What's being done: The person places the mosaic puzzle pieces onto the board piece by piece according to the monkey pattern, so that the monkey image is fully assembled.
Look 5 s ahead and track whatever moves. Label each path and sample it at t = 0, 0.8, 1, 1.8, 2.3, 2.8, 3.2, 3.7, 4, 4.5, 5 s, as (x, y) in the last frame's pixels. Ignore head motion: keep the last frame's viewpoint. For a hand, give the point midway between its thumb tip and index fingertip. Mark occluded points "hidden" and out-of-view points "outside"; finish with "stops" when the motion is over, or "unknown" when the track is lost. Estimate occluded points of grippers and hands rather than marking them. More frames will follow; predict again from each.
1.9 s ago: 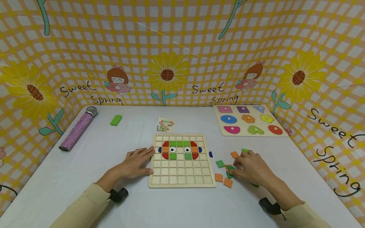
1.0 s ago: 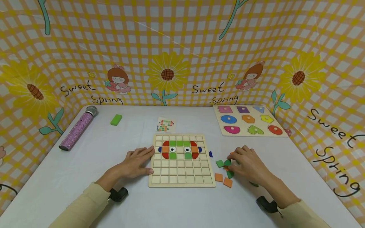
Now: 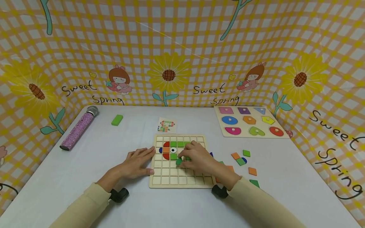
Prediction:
green quarter-circle tile: (179, 161) (166, 163) stops
right hand: (188, 161) (177, 163) (177, 163) (178, 163) (178, 163) (190, 159) (210, 157) (234, 163) (242, 167) stops

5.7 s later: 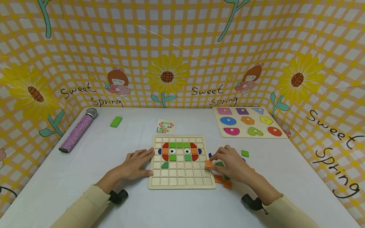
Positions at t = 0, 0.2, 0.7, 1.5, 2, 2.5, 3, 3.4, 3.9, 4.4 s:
orange square tile: (209, 164) (199, 164) (182, 164) (174, 164) stops
right hand: (220, 164) (211, 164) (194, 164) (186, 163) (185, 163) (185, 164) (187, 162) (205, 159) (225, 169) (227, 178)

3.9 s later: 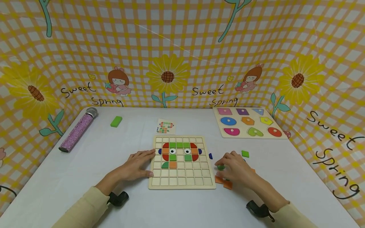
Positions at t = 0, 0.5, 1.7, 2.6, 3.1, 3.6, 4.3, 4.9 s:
orange square tile: (219, 180) (219, 180) (219, 179) (195, 169) (183, 165) stops
right hand: (225, 169) (227, 178) (230, 179) (206, 169) (195, 164) (193, 164) (193, 164) (205, 161)

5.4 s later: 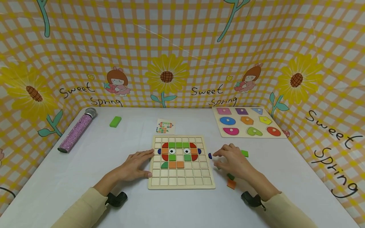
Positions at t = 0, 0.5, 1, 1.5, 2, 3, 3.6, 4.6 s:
lime green square tile: (245, 153) (245, 153) (245, 153) (245, 153) (244, 153) (207, 161) (175, 171) (164, 172)
right hand: (223, 160) (238, 160) (253, 155) (254, 154) (255, 155) (218, 162) (187, 169) (176, 172)

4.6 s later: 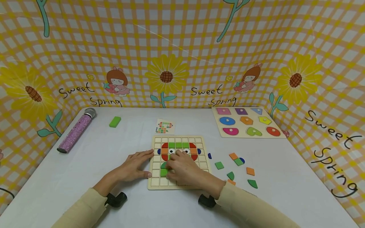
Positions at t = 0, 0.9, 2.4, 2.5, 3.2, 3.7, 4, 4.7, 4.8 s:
green square tile: (219, 165) (219, 165) (219, 165) (219, 165) (217, 164) (197, 165) (187, 168) (175, 172) (174, 172)
right hand: (176, 172) (189, 168) (230, 166) (231, 166) (228, 164) (208, 166) (199, 168) (187, 171) (186, 171)

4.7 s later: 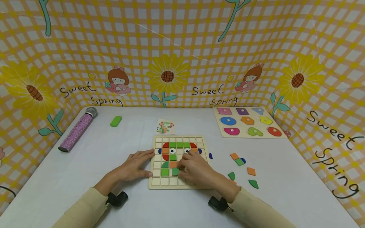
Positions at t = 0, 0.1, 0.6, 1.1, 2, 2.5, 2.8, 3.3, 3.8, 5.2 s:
orange square tile: (234, 156) (234, 156) (234, 156) (234, 156) (234, 156) (234, 156) (234, 156) (234, 156) (229, 155) (184, 172)
right hand: (188, 170) (187, 170) (185, 171) (186, 170) (227, 160) (238, 158) (241, 157) (244, 156) (239, 155) (196, 171)

